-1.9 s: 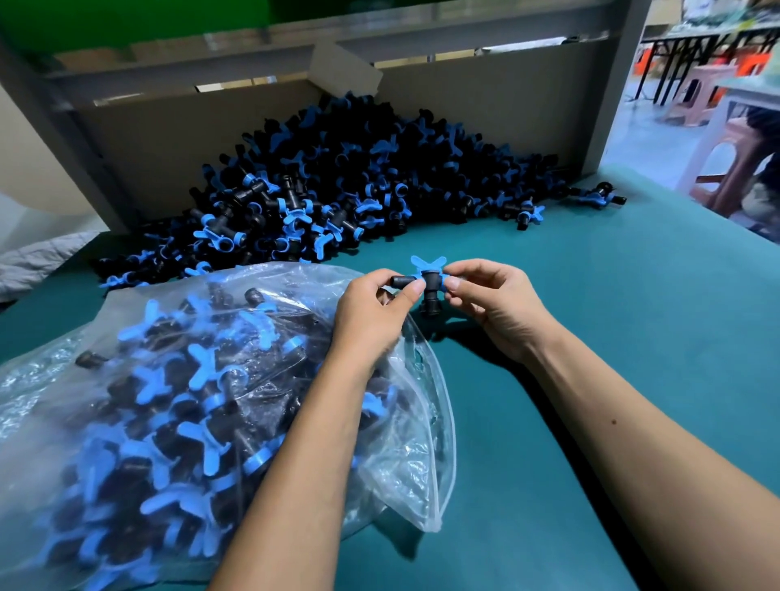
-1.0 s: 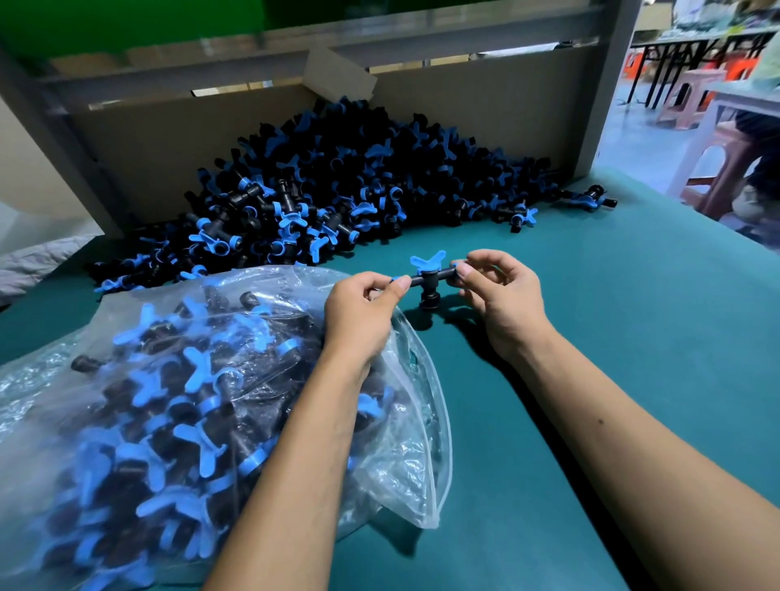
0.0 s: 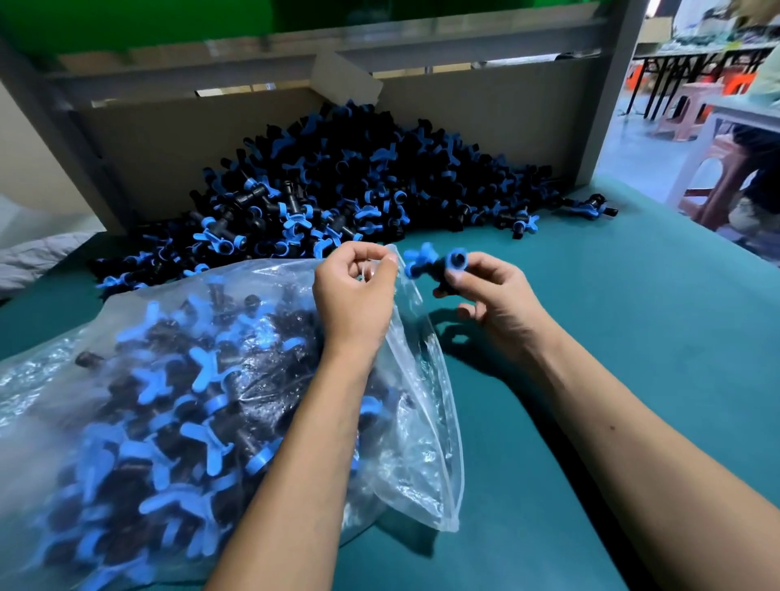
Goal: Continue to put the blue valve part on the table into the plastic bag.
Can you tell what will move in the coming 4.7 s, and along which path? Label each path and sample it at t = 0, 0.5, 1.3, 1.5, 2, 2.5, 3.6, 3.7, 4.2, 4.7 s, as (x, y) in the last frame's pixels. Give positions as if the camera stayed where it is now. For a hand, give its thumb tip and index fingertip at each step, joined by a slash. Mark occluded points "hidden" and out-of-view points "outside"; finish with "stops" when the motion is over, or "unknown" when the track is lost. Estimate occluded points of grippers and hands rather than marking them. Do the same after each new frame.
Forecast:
black valve with blue handle: hidden hidden hidden hidden hidden (444, 270) (429, 284) (433, 279) (432, 284) (428, 273)
left hand: (389, 258)/(390, 261) (411, 221)/(416, 226) (380, 286)/(387, 287) (373, 285)/(382, 286) (375, 285)/(384, 289) (393, 275)/(392, 282) (419, 276)/(412, 294) (406, 268)/(403, 283) (417, 275)/(415, 291) (407, 261)/(406, 306)
right hand: (443, 274)/(448, 270) (370, 332)/(383, 328) (396, 261)/(377, 253) (374, 255)/(328, 222) (377, 263)/(372, 248) (450, 266)/(453, 261) (444, 277)/(444, 283) (461, 268)/(456, 276) (447, 272)/(449, 283) (410, 302)/(438, 286)

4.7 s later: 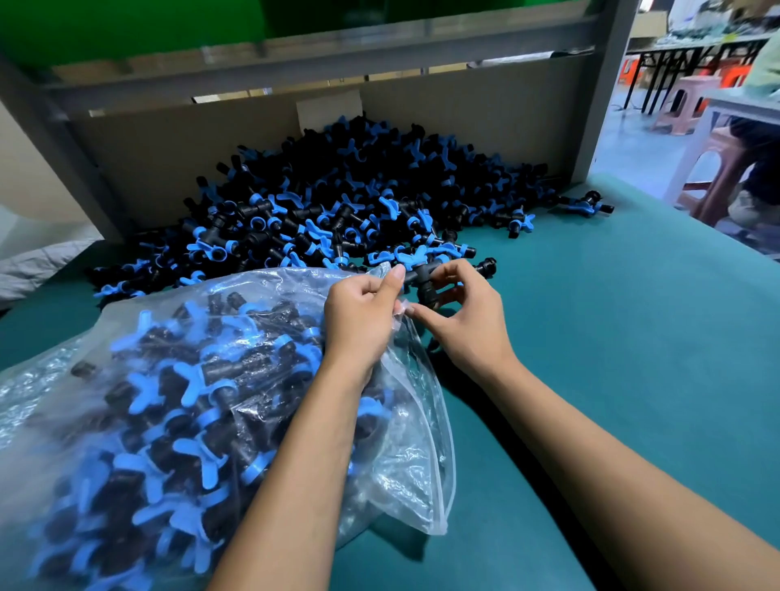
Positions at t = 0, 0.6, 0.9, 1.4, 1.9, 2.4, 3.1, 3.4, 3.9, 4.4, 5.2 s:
black valve with blue handle: (422, 275) (457, 255) (402, 308) hidden hidden hidden hidden hidden hidden hidden hidden
black valve with blue handle: (480, 268) (480, 268) (480, 268) (480, 268) (471, 273) (437, 275) (426, 285) (430, 278) (428, 271) (418, 270) (409, 279)
left hand: (401, 264)/(401, 309) (394, 279)/(385, 269) (378, 241)/(373, 230) (415, 230)/(416, 224) (398, 306)/(411, 305) (414, 280)/(406, 289) (426, 288)/(412, 286) (418, 281)/(405, 284) (404, 267)/(401, 286) (390, 252)/(404, 290) (368, 254)/(367, 244)
right hand: (405, 305)/(433, 288) (467, 268)/(446, 274) (404, 320)/(402, 294) (370, 334)/(356, 330) (463, 296)/(459, 286) (466, 265)/(459, 272) (442, 275)/(440, 285) (450, 270)/(445, 275) (467, 259)/(465, 267) (422, 289)/(430, 276) (428, 299)/(426, 272)

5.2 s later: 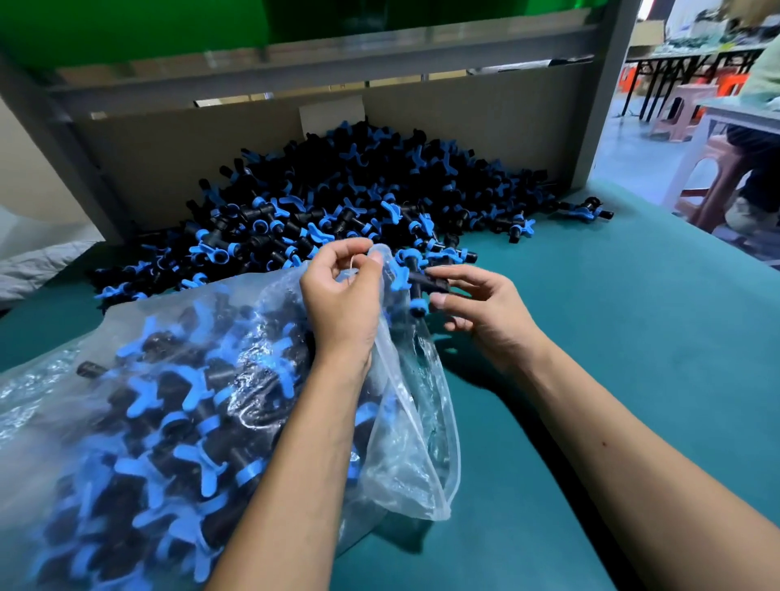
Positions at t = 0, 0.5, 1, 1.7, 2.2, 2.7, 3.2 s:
black valve with blue handle: hidden hidden hidden (446, 293) (454, 279) (437, 296) (442, 279)
left hand: (371, 258)/(370, 248) (413, 218)/(419, 210) (392, 250)/(398, 244) (378, 306)/(395, 306) (409, 289)/(396, 280) (426, 297)/(417, 293) (414, 283)/(404, 290)

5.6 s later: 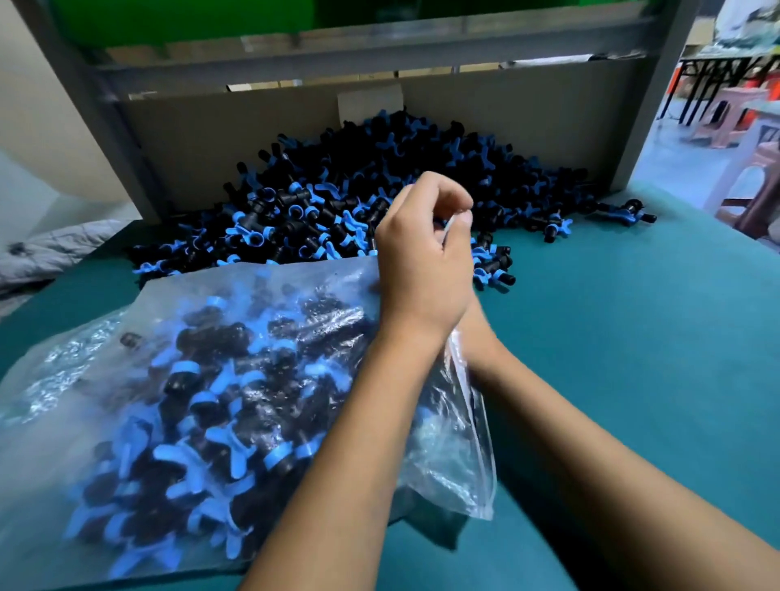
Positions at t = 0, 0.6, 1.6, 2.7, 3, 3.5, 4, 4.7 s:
black valve with blue handle: (494, 275) (488, 286) (487, 288) (473, 270) (518, 254) (443, 322) hidden hidden
left hand: (450, 219)/(459, 213) (424, 290)/(432, 286) (463, 282)/(456, 290) (449, 260)/(452, 292) (465, 289)/(446, 275) (422, 240)/(425, 215) (443, 222)/(460, 198) (389, 274)/(399, 248)
right hand: (412, 299)/(409, 295) (498, 293)/(495, 288) (497, 273)/(487, 287) (465, 300)/(485, 289) (524, 278)/(496, 276) (436, 337)/(429, 315) unknown

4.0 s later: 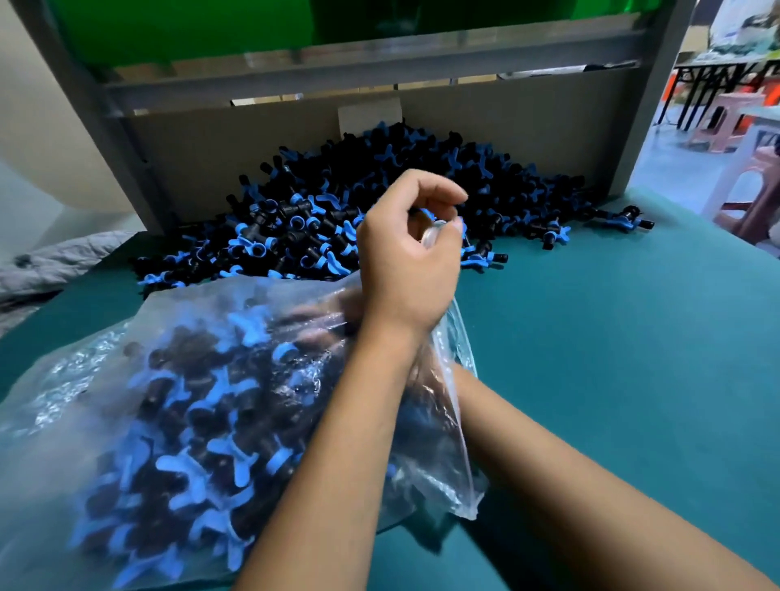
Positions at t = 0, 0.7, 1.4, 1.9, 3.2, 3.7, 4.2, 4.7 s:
black valve with blue handle: hidden hidden (481, 282) (476, 283) (474, 278) (497, 269) (456, 297) (258, 335)
left hand: (441, 232)/(457, 209) (389, 283)/(399, 258) (399, 282)/(414, 259) (459, 278)/(455, 285) (442, 277)/(441, 273) (461, 306)/(449, 289) (406, 262)/(417, 237) (433, 235)/(464, 209)

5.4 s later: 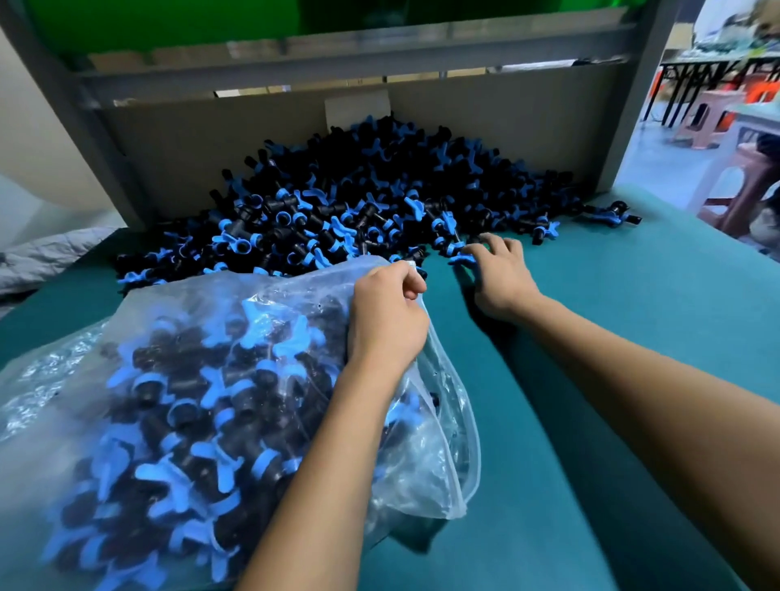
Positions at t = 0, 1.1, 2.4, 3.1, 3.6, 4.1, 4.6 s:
clear plastic zip bag of valves: (228, 424) (227, 421) (227, 421) (227, 422) (211, 439) (224, 435) (228, 429)
black valve with blue handle: (469, 255) (456, 292) (454, 280) (473, 265) hidden hidden hidden
left hand: (391, 305)/(422, 295) (445, 300)/(439, 288) (441, 273)/(427, 301) (394, 286)/(403, 268) (423, 252)/(456, 230) (399, 268)/(412, 250) (386, 311)/(409, 307)
right hand: (475, 278)/(469, 251) (479, 291)/(473, 284) (443, 300)/(470, 285) (480, 274)/(476, 288) (393, 318)/(383, 334) (407, 299)/(396, 299) (414, 291)/(403, 274)

